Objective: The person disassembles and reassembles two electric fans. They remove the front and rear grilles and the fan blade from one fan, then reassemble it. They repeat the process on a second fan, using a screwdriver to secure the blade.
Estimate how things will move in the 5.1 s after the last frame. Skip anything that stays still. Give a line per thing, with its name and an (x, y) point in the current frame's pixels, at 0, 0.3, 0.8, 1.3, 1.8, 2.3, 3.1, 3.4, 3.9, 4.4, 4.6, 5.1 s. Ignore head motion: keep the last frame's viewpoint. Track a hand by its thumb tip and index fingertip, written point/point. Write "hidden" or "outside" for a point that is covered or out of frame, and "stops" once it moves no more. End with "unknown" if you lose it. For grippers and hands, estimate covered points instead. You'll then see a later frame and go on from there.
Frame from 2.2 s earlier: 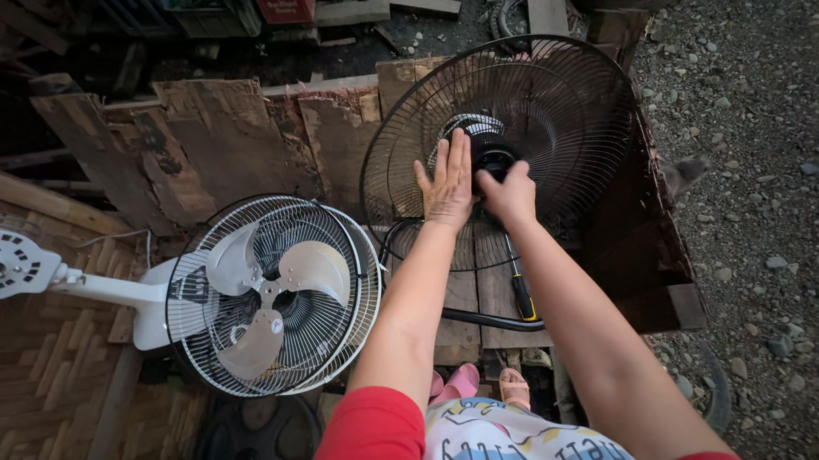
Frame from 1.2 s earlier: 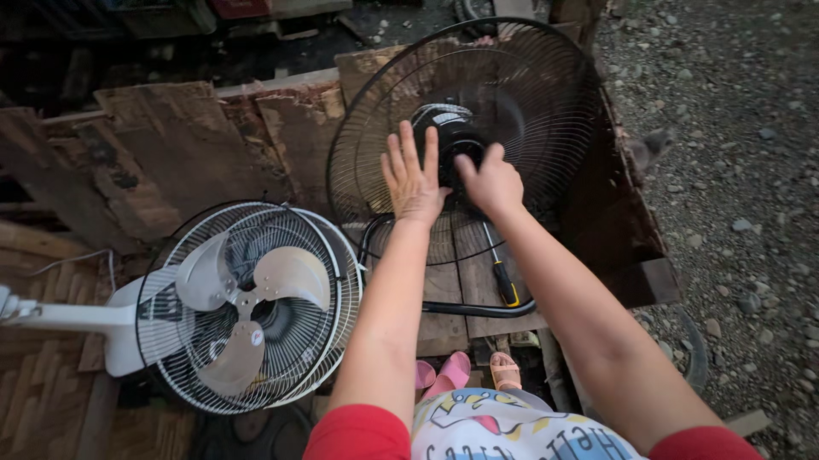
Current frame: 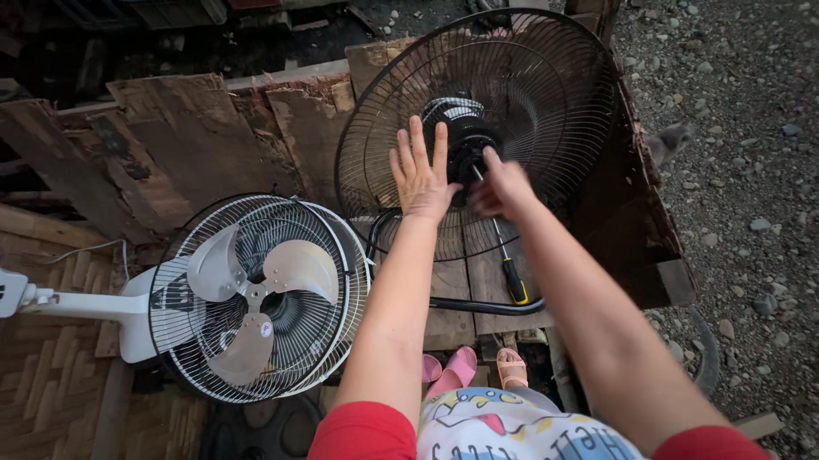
black floor fan with wire rear grille: (476, 125) (477, 127) (475, 126) (474, 125) (477, 123) (479, 124) (477, 125) (477, 125) (477, 123) (474, 138) (477, 150) (479, 153)
black plastic grille lock nut: (472, 162) (471, 154) (471, 161) (470, 160) (471, 159) (469, 160) (464, 153) (469, 155) (469, 157) (470, 171) (475, 187) (476, 182)
left hand: (459, 185)/(438, 123) (459, 189)/(439, 124) (460, 188)/(439, 125) (457, 185)/(437, 125) (459, 185)/(438, 122) (459, 186)/(439, 124) (459, 187)/(439, 124) (460, 187)/(438, 125) (458, 185)/(437, 125) (421, 208)/(403, 180) (357, 200)/(322, 187) (361, 169)/(354, 151)
right hand: (487, 144)/(476, 185) (462, 158)/(493, 155) (483, 148)/(484, 175) (488, 144)/(487, 177) (480, 142)/(487, 181) (491, 148)/(478, 172) (456, 163)/(481, 168) (471, 156)/(467, 150) (488, 143)/(469, 182) (506, 178)/(497, 184) (495, 176)/(502, 183) (472, 190)/(495, 196)

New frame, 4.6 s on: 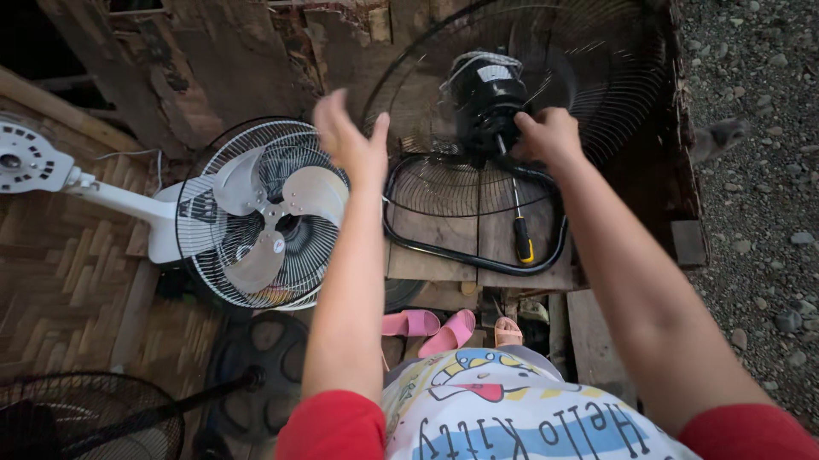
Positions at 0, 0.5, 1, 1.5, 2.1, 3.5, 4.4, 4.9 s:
black plastic grille lock nut: (499, 130) (501, 123) (490, 116) (496, 119) stops
three-wing metal fan blade: (271, 212) (271, 212) (271, 212) (271, 212) (271, 212) (278, 198) (286, 137) (393, 86)
left hand: (379, 119)/(346, 100) (387, 84)/(382, 66) (396, 58)/(397, 43) (400, 69)/(394, 49) (386, 194)/(376, 180) (280, 257)/(280, 251) (261, 240)/(262, 226) (377, 164)/(385, 143)
right hand: (521, 118)/(527, 129) (495, 129)/(517, 141) (477, 130)/(505, 137) (481, 120)/(515, 135) (494, 159)/(474, 173) (361, 239)/(357, 243) (401, 139)/(394, 134) (514, 133)/(507, 130)

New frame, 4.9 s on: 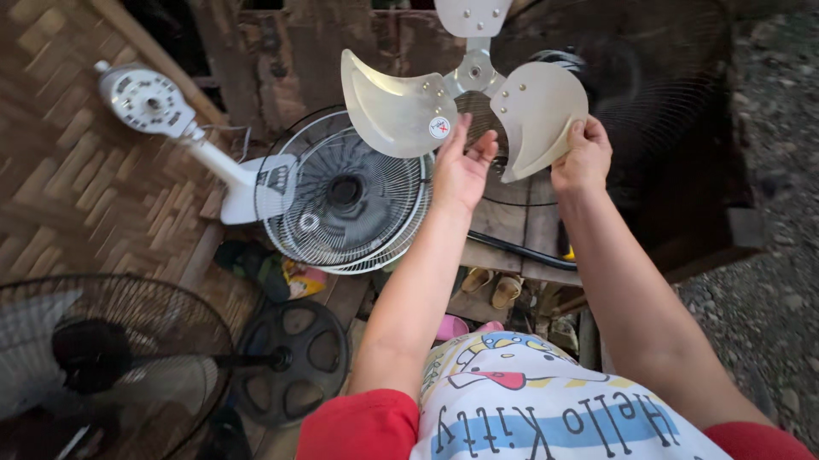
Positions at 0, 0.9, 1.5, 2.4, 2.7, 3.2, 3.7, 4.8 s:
three-wing metal fan blade: (475, 73) (594, 91) (564, 146) (557, 161) (559, 176) (560, 164) (547, 172) (500, 195)
left hand: (458, 130)/(464, 116) (562, 98)/(588, 97) (538, 145)/(554, 139) (528, 157)/(547, 154) (543, 180)/(550, 192) (549, 173)/(551, 165) (534, 170)/(535, 165) (498, 189)/(499, 189)
right hand: (579, 119)/(573, 115) (650, 180)/(652, 175) (585, 165)/(587, 147) (564, 167)/(567, 160) (575, 180)/(588, 174) (568, 173)/(569, 164) (628, 129)/(625, 122) (553, 134)/(546, 140)

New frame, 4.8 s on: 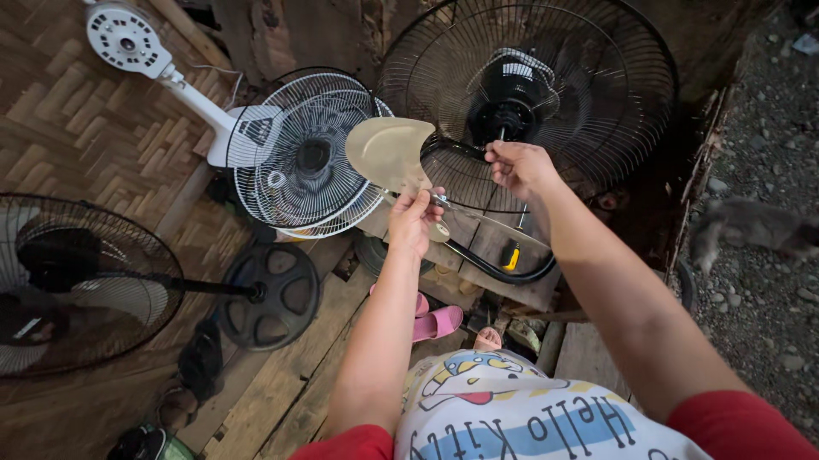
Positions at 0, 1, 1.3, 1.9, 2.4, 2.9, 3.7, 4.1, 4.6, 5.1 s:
black floor fan with wire rear grille: (522, 96) (522, 96) (522, 96) (522, 96) (496, 113) (479, 119) (485, 114) (485, 111) stops
three-wing metal fan blade: (429, 195) (494, 166) (497, 155) (501, 154) (498, 177) (497, 183) (495, 183) (497, 180) stops
left hand: (424, 190)/(428, 189) (480, 165)/(483, 165) (498, 162)/(497, 159) (500, 161)/(499, 155) (496, 181)/(495, 179) (497, 187)/(496, 178) (493, 189)/(493, 183) (495, 184)/(496, 175) stops
right hand: (497, 142)/(490, 148) (556, 172)/(560, 163) (562, 151)/(564, 149) (528, 46)/outside (532, 87)/(490, 50) (535, 116)/(495, 71) (568, 129)/(541, 75) stops

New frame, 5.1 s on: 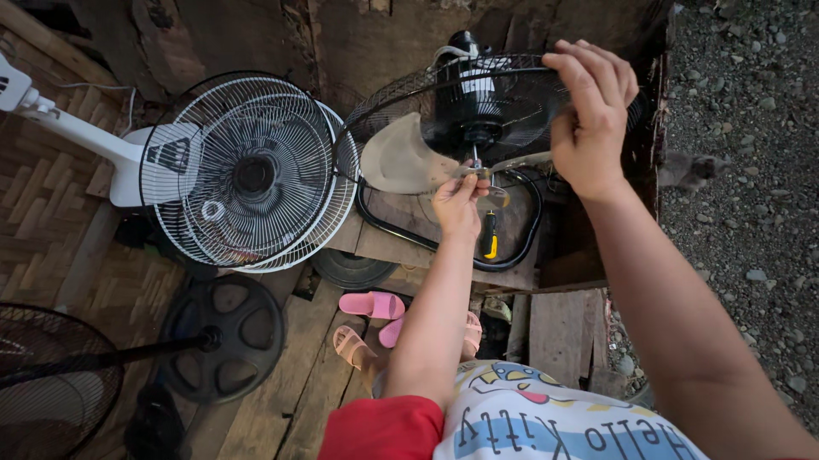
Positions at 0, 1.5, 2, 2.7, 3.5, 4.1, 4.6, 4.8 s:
right hand: (573, 114)/(552, 65) (577, 118)/(557, 69) (574, 117)/(557, 70) (575, 114)/(558, 68) (566, 118)/(546, 76) (559, 154)/(553, 120) (496, 252)/(485, 229) (490, 265)/(479, 245)

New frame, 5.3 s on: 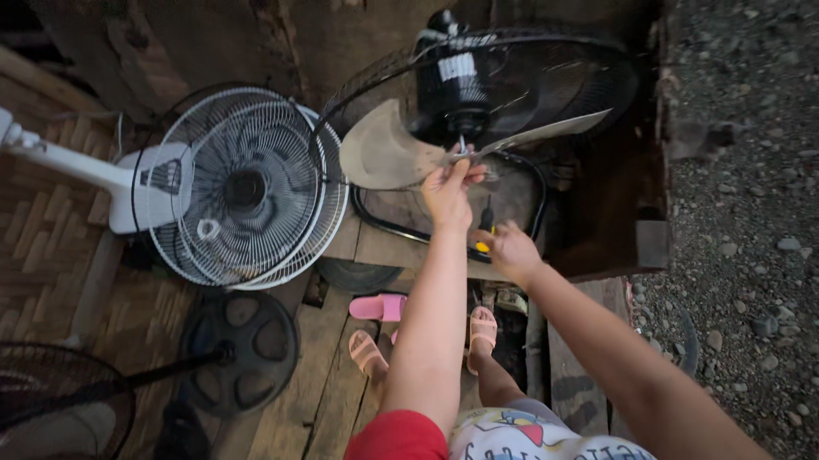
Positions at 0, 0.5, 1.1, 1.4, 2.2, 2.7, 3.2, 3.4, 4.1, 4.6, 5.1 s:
yellow and black screwdriver: (486, 224) (521, 142) (537, 62) (528, 68) (515, 72) (521, 71) (532, 77) (531, 75) (517, 65) (525, 57) (494, 75)
left hand: (465, 160)/(462, 145) (464, 156)/(458, 141) (463, 156)/(459, 143) (463, 155)/(459, 142) (463, 156)/(459, 143) (462, 157)/(459, 145) (462, 154)/(459, 143) (462, 153)/(460, 144) (459, 151)/(459, 145) (462, 150)/(460, 147) (456, 134)/(457, 140)
right hand: (492, 246)/(474, 228) (523, 164)/(554, 121) (562, 39)/outside (551, 46)/outside (532, 62)/outside (535, 44)/outside (535, 43)/outside (561, 52)/outside (522, 40)/outside (528, 33)/(543, 1) outside

